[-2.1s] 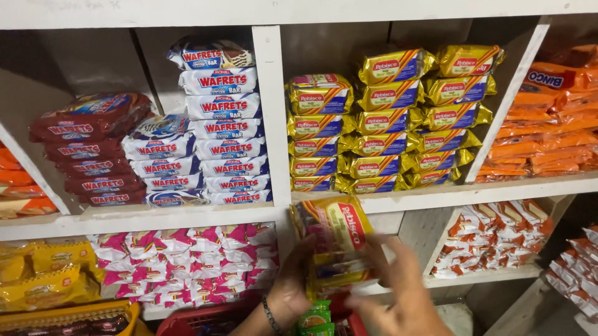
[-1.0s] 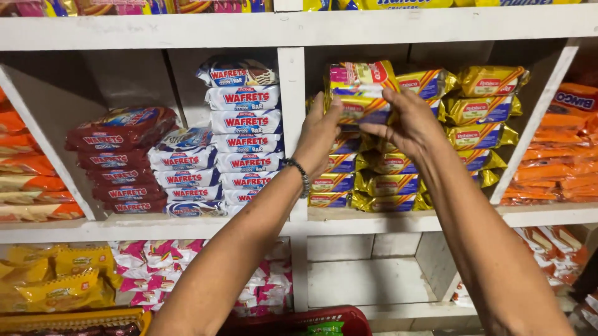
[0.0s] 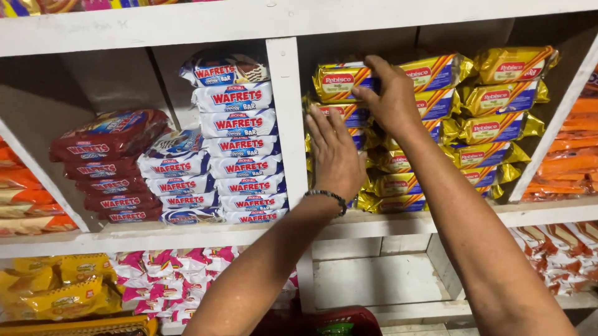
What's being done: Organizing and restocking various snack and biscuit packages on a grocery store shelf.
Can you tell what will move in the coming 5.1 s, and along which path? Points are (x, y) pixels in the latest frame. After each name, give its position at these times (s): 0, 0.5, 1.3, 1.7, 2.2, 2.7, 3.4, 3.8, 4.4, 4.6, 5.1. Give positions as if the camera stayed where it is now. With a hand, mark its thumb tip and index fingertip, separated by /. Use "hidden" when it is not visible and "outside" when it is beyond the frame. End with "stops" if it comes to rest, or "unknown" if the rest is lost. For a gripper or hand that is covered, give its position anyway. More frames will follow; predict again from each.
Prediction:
left hand: (362, 151)/(332, 111) (346, 157)/(338, 117) (311, 129)/(366, 108) (312, 130)/(363, 108) (322, 138)/(360, 105) (327, 153)/(358, 107) (366, 133)/(361, 96) (366, 134)/(360, 99) (363, 136)/(356, 101) (365, 142)/(358, 105) (413, 139)/(435, 93)
right hand: (357, 92)/(370, 60) (355, 94)/(366, 60) (331, 201)/(324, 204) (315, 208)/(306, 191) (319, 205)/(314, 204) (315, 207)/(311, 201) (311, 212)/(316, 213) (312, 215)/(319, 216) (309, 204)/(315, 207) (312, 204)/(319, 206) (359, 210)/(361, 205)

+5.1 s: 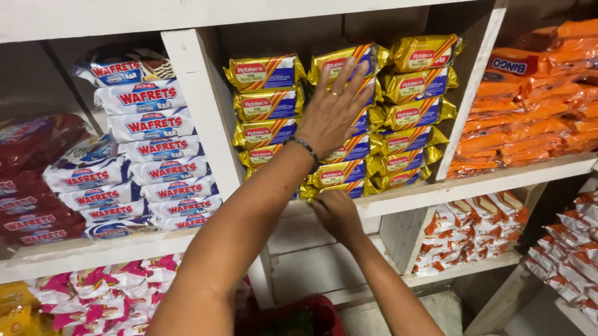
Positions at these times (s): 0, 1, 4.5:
left hand: (356, 129)/(370, 83) (371, 106)/(366, 57) outside
right hand: (312, 205)/(314, 199) (327, 197)/(325, 190) (338, 229)/(333, 218)

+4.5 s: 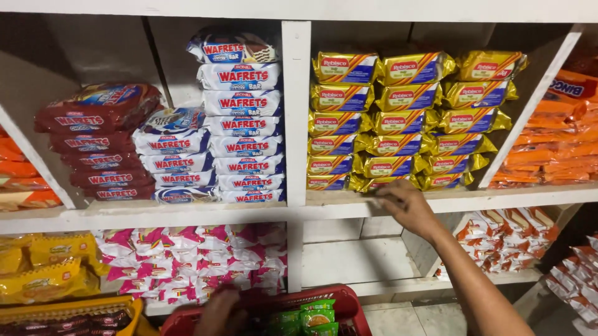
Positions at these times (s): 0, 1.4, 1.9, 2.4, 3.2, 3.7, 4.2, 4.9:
gold Rebisco biscuit pack: hidden hidden hidden hidden (301, 193) (411, 118) (405, 100) (420, 159)
left hand: (244, 314)/(239, 295) (188, 187)/(151, 164) (185, 185)/(150, 165) (185, 185)/(148, 165) (277, 221)/(277, 195) (366, 119)/(385, 115) (364, 107)/(365, 106) (399, 111)/(391, 129)

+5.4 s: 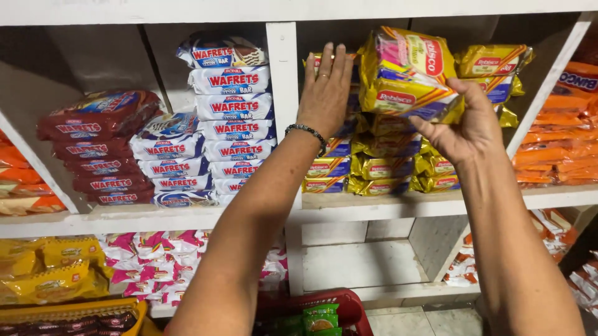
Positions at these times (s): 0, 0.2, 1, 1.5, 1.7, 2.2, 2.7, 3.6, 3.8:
gold Rebisco biscuit pack: (409, 75) (389, 59) (343, 43) (343, 38) (341, 39) (338, 36) stops
left hand: (335, 91)/(346, 53) (340, 105)/(343, 57) (334, 94)/(338, 74) (334, 97)/(341, 63) (334, 95)/(339, 63) (340, 99)/(342, 53) (335, 95)/(328, 56) (357, 142)/(325, 101) (350, 102)/(308, 67)
right hand: (453, 82)/(432, 80) (434, 61)/(412, 64) (398, 26)/(387, 27) (362, 48)/(381, 60) (359, 49)/(379, 60) (367, 47)/(373, 63) (358, 50)/(367, 63) (378, 55)/(409, 30) (370, 53)/(391, 48)

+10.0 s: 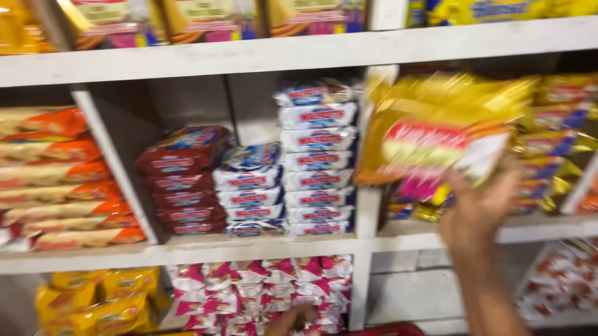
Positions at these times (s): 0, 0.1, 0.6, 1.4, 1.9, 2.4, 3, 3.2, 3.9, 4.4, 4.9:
gold Rebisco biscuit pack: (439, 135) (407, 186) (464, 232) (495, 255) (521, 253) (550, 230) (539, 212) (560, 181) (542, 87) (505, 86) (499, 71)
left hand: (309, 326)/(314, 309) (331, 306)/(317, 266) (435, 271)/(433, 262) (453, 254)/(458, 248) (465, 226)/(479, 233) (509, 214)/(523, 229) (512, 209)/(511, 209) (540, 183)/(520, 176) (499, 76)/(501, 82) (497, 136)/(498, 115) (485, 142)/(486, 104)
right hand: (452, 177)/(491, 149) (430, 214)/(453, 187) (509, 249)/(501, 228) (589, 269)/(566, 234) (584, 275)/(558, 228) outside/(591, 234) (592, 262)/outside (578, 236)/(588, 197) (545, 119)/(561, 86) (508, 91)/(509, 66) (501, 72)/(503, 61)

